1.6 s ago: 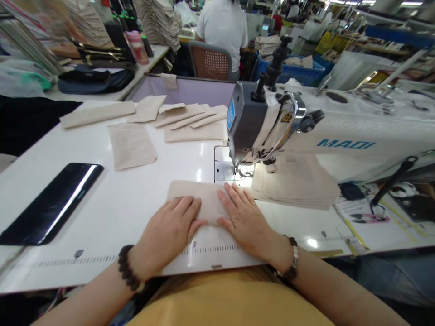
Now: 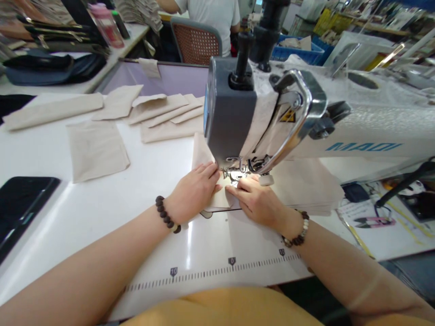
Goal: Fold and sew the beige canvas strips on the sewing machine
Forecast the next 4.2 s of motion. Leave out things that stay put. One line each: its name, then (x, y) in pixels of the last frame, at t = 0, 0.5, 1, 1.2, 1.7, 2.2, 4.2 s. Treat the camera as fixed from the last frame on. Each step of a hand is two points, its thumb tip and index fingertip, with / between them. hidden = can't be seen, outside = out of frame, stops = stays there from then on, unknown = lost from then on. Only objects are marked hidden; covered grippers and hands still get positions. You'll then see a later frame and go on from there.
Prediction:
beige canvas strip: (210, 163) (208, 165) (205, 156) (205, 153) (204, 152) (172, 200) hidden
left hand: (220, 186)/(219, 180) (221, 200)/(220, 201) (222, 189)/(221, 192) (221, 182)/(222, 183) (220, 181)/(221, 180) (230, 214)/(219, 202) unknown
right hand: (236, 193)/(228, 192) (237, 203)/(229, 202) (237, 193)/(226, 187) (237, 191)/(225, 183) (237, 192)/(226, 187) (240, 192)/(228, 189) (240, 192)/(228, 184)

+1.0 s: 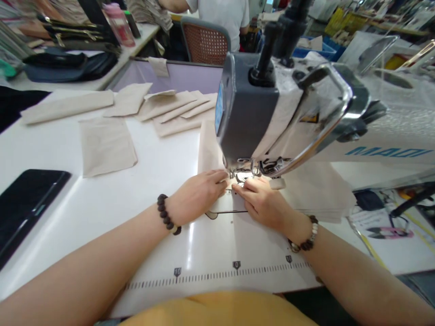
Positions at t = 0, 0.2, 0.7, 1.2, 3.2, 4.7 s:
beige canvas strip: (212, 156) (211, 153) (211, 151) (177, 198) hidden (211, 163)
left hand: (228, 190)/(227, 192) (227, 182)/(228, 184) (226, 182)/(227, 181) (235, 216)/(224, 203) unknown

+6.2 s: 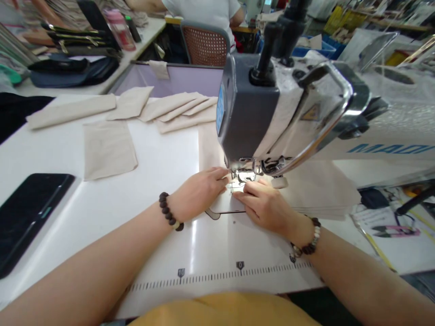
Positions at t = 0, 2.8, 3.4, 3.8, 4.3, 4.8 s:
beige canvas strip: (212, 157) (187, 166) (160, 139) stops
beige canvas strip: (315, 187) (315, 187) (315, 187) (315, 187) (303, 182) (325, 214)
left hand: (230, 187)/(230, 188) (223, 188)/(225, 187) (209, 180)/(215, 180) (207, 189)/(213, 191) (208, 210)/(214, 203) (219, 219)/(231, 205)

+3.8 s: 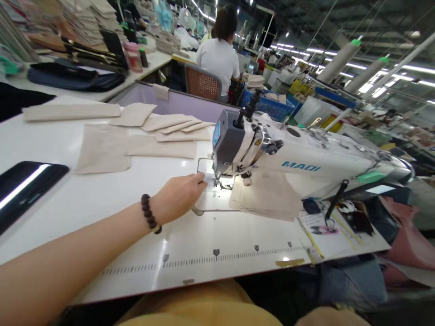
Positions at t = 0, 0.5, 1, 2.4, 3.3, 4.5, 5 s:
beige canvas strip: (267, 193) (267, 192) (274, 207) (204, 218) (195, 217) (192, 222) (189, 222)
left hand: (196, 189)/(199, 192) (194, 206)/(199, 203) (203, 213)/(213, 203) (163, 215)/(161, 227) (156, 222)/(165, 216) (153, 226)/(159, 219) (153, 230)/(155, 220)

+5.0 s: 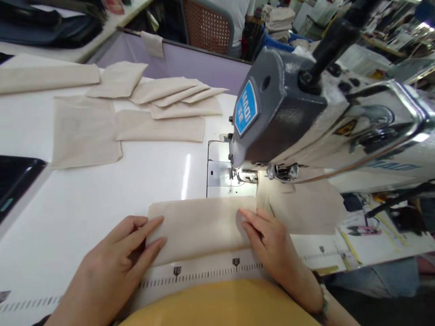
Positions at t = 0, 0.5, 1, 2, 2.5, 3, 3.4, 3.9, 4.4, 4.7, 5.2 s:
beige canvas strip: (203, 227) (199, 227) (202, 228) (197, 228) (213, 195) (218, 170) (218, 163) (217, 160) (218, 162) (216, 150) (215, 148)
left hand: (160, 239)/(162, 222) (157, 237)/(160, 219) (162, 237)/(167, 218) (166, 259)/(172, 236) (220, 194)/(220, 194) (227, 189)/(228, 182) (230, 186)/(229, 180) (229, 183)/(230, 178) (228, 199)/(230, 200) (230, 184)/(232, 186) (229, 179)/(230, 183)
right hand: (247, 221)/(237, 210) (248, 219)/(237, 209) (248, 217)/(245, 204) (227, 239)/(215, 218) (232, 217)/(224, 211) (243, 205)/(234, 200) (244, 199)/(234, 193) (245, 197)/(234, 190) (245, 204)/(237, 204) (245, 195)/(234, 184) (245, 194)/(233, 182)

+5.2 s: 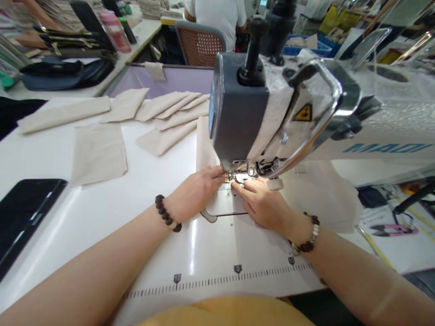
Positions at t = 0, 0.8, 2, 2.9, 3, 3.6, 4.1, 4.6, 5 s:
beige canvas strip: (209, 153) (192, 161) (183, 174) (185, 158) (174, 173) (212, 183) (210, 168) stops
left hand: (225, 182)/(228, 186) (227, 200)/(225, 192) (224, 192)/(229, 192) (178, 167)/(194, 154) (172, 167)/(189, 150) (232, 215)/(228, 206) (226, 192)/(225, 188) (225, 190)/(226, 186) (225, 202)/(226, 203)
right hand: (244, 196)/(231, 185) (246, 200)/(234, 194) (244, 198)/(233, 191) (246, 198)/(235, 191) (246, 198)/(235, 191) (246, 206)/(238, 208) (243, 199)/(233, 196) (243, 199)/(231, 193) (243, 206)/(233, 202)

